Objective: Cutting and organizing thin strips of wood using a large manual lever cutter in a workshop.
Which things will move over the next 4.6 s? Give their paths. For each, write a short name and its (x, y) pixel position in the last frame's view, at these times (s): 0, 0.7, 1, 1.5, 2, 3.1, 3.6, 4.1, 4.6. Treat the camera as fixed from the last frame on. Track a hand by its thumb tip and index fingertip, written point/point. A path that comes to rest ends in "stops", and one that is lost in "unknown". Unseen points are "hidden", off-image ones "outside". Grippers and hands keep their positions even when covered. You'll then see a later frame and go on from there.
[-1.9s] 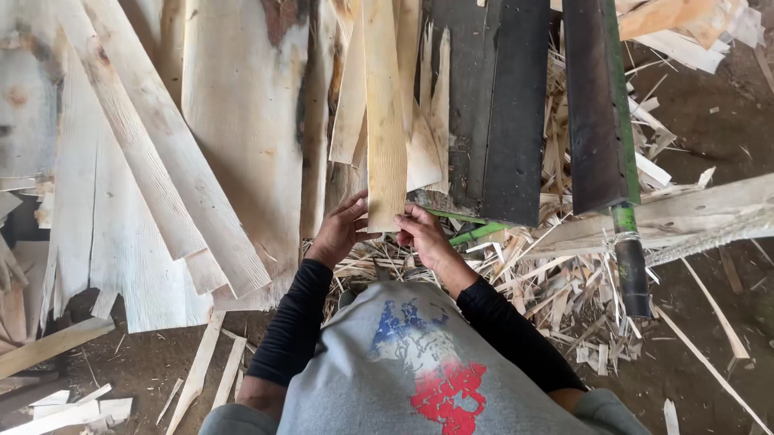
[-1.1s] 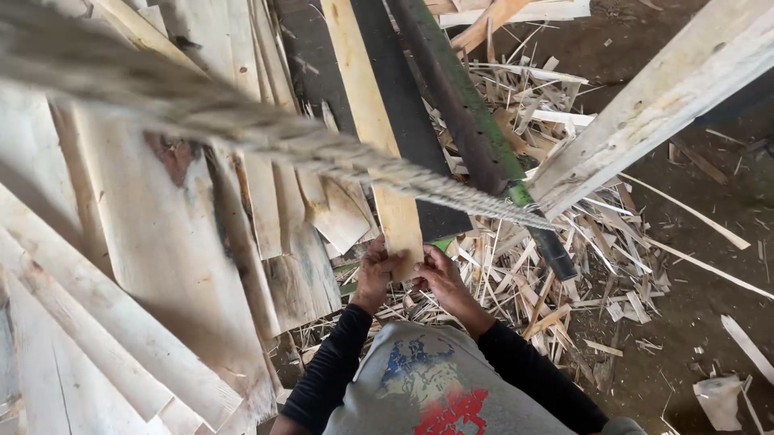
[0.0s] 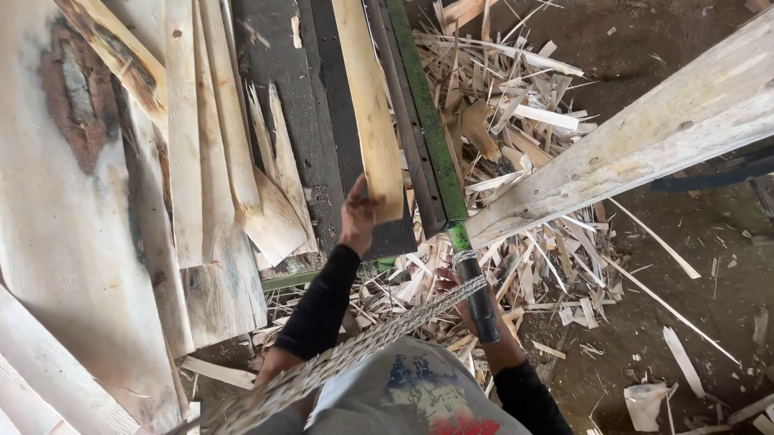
green lever cutter blade with handle: (417, 121) (416, 132) (411, 136) (407, 137) (408, 147) (415, 166) (420, 161) (414, 158) (410, 148)
wide yellowish veneer strip: (368, 97) (371, 131) (372, 132) (371, 137) (370, 146) (379, 166) (378, 162) (377, 159) (373, 151)
left hand: (380, 199)/(365, 175) (384, 215)/(365, 184) (382, 212)/(365, 182) (372, 208)/(366, 181) (373, 204)/(360, 177) (381, 204)/(358, 174) stops
right hand: (459, 278)/(451, 260) (460, 296)/(462, 245) (446, 296)/(463, 250) (461, 303)/(465, 251) (466, 296)/(468, 247) (447, 281)/(455, 243) (450, 281)/(463, 242) stops

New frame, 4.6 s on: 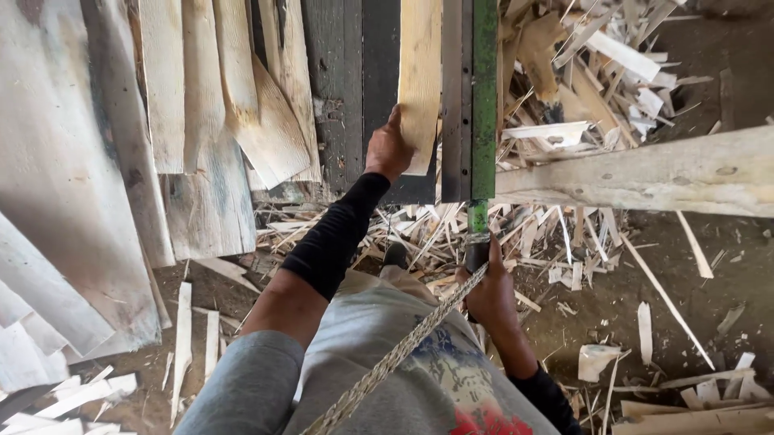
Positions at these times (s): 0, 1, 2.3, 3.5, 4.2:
green lever cutter blade with handle: (469, 97) (444, 51) (436, 141) (501, 95) (234, 176)
wide yellowish veneer strip: (420, 79) (412, 67) (412, 112) (413, 88) (75, 192)
left hand: (414, 150)/(394, 102) (412, 159)/(395, 113) (416, 162)/(396, 119) (392, 198)/(384, 165) (314, 248)/(306, 229)
right hand: (460, 270)/(487, 229) (472, 280)/(502, 234) (469, 271)/(492, 231) (453, 273)/(473, 257) (408, 285)/(395, 258)

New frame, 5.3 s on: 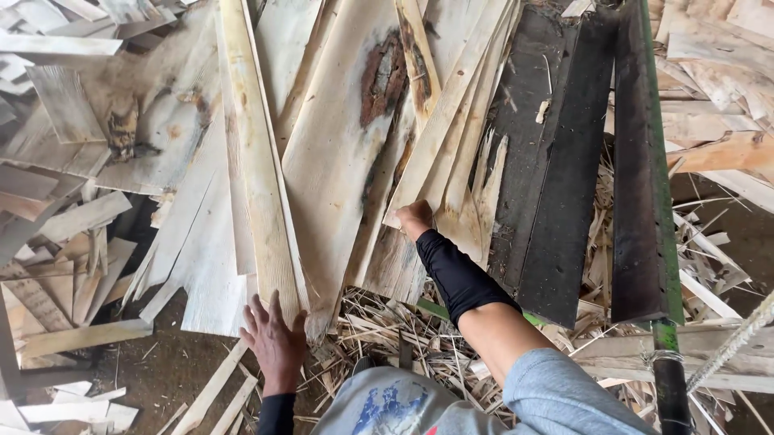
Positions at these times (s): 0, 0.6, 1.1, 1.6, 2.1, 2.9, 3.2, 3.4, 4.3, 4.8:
wide yellowish veneer strip: (258, 157) (260, 196) stops
veneer strip with a round dark knot: (447, 109) (451, 128) (471, 139) (459, 190) (459, 200) (465, 202) (467, 206) (474, 197) (395, 184) (419, 161)
veneer strip with a dark-stained end: (457, 127) hidden hidden hidden (446, 188) (451, 182) (452, 180) (451, 172) (476, 131) (476, 131)
left hand: (304, 313)/(272, 291) (399, 260)/(387, 239) (420, 266)/(424, 255) (429, 278)/(434, 269) (429, 260)/(436, 266) (432, 256)/(434, 264) (421, 253)/(421, 255) (422, 257)/(412, 243) (387, 171)/(389, 155) (418, 177)/(418, 164)
right hand: (395, 203)/(412, 206) (421, 247)/(424, 235) (424, 252)/(428, 245) (440, 266)/(438, 261) (435, 274)/(435, 260) (446, 282)/(449, 264) (449, 299)/(453, 287) (458, 309)/(465, 293) (456, 299)/(457, 285) (543, 329)/(553, 321)

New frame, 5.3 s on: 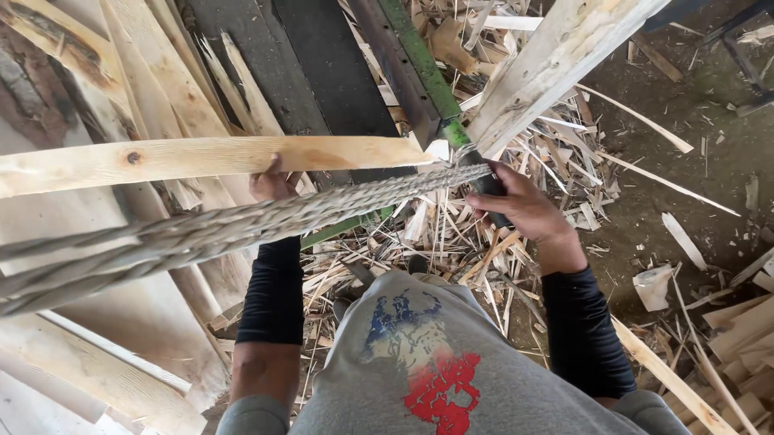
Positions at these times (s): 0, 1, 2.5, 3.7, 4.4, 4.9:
green lever cutter blade with handle: (405, 66) (423, 39) (385, 65) (351, 2) stops
veneer strip with a round dark knot: (200, 157) (214, 74) (193, 148) (85, 199) outside (48, 330)
veneer strip with a dark-stained end: (163, 73) (163, 73) (163, 73) (163, 73) (163, 73) (189, 101)
left hand: (274, 154)/(266, 149) (340, 124)/(329, 122) (234, 161)/(210, 167) (237, 200)/(223, 196) (21, 332)/outside (235, 277)/(225, 265)
right hand: (471, 197)/(470, 163) (471, 189)/(471, 177) (450, 195)/(445, 179) (461, 141)/(446, 140) (185, 315)/(172, 274) (287, 215)/(285, 184)

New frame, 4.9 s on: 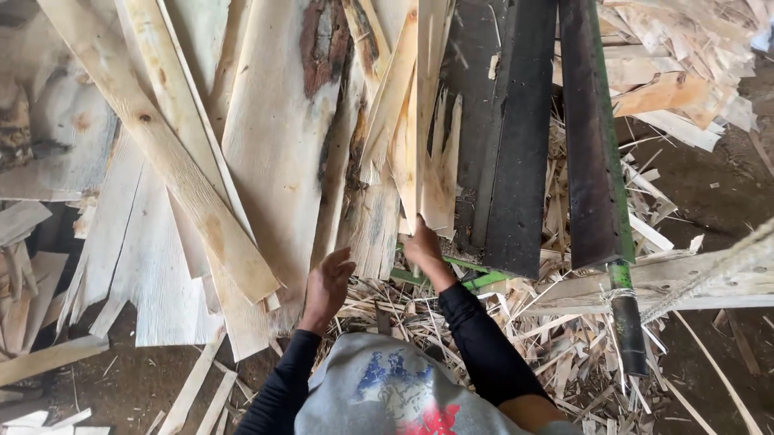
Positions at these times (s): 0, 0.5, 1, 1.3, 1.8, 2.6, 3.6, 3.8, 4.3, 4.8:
green lever cutter blade with handle: (593, 139) (593, 139) (578, 177) (590, 190) (586, 196) (585, 182) (597, 191) (598, 193) (615, 195) (569, 197)
veneer strip with a dark-stained end: (415, 115) (450, 149) (360, 139) (354, 164) (374, 162) (394, 157) (357, 172) (356, 171) (361, 165) (350, 164)
left hand: (351, 265)/(346, 249) (438, 168)/(449, 173) (416, 170)/(410, 162) (409, 174)/(401, 169) (417, 167)/(412, 165) (410, 196)/(403, 188) (384, 182)/(390, 195) (367, 177)/(368, 174) (360, 170)/(355, 162) (354, 169)/(354, 162)
right hand: (411, 244)/(422, 217) (478, 332)/(469, 296) (601, 314)/(575, 296) (571, 332)/(575, 307) (568, 327)/(569, 312) (564, 333)/(567, 321) (572, 329)/(576, 322) (572, 329)/(573, 318) (610, 335)/(618, 330) (540, 335)/(548, 328)

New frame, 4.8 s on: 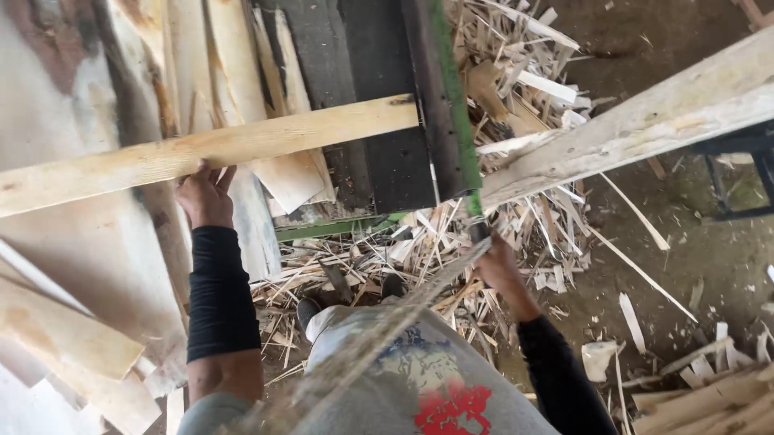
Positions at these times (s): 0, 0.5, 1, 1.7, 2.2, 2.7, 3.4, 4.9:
green lever cutter blade with handle: (440, 99) (461, 35) (461, 35) (461, 35) (461, 35) (461, 35) (451, 98) (422, 92)
veneer strip with a dark-stained end: (206, 151) (120, 165) outside outside stops
pale curled tapered veneer strip: (236, 60) (236, 60) (236, 60) outside (254, 6) (314, 135) (226, 162) (228, 192)
left hand: (199, 162)/(195, 152) (172, 191)/(166, 182) outside (136, 355)/(114, 346) (217, 250)/(213, 233) (305, 127)/(316, 126) (297, 149)/(292, 144) (166, 269)/(155, 273)
right hand: (467, 250)/(475, 237) (394, 244)/(402, 214) (175, 291)/(162, 270) (274, 120)/(281, 108) (326, 150)/(328, 135) (397, 258)/(390, 247) (477, 251)/(480, 220) (457, 269)/(465, 243)

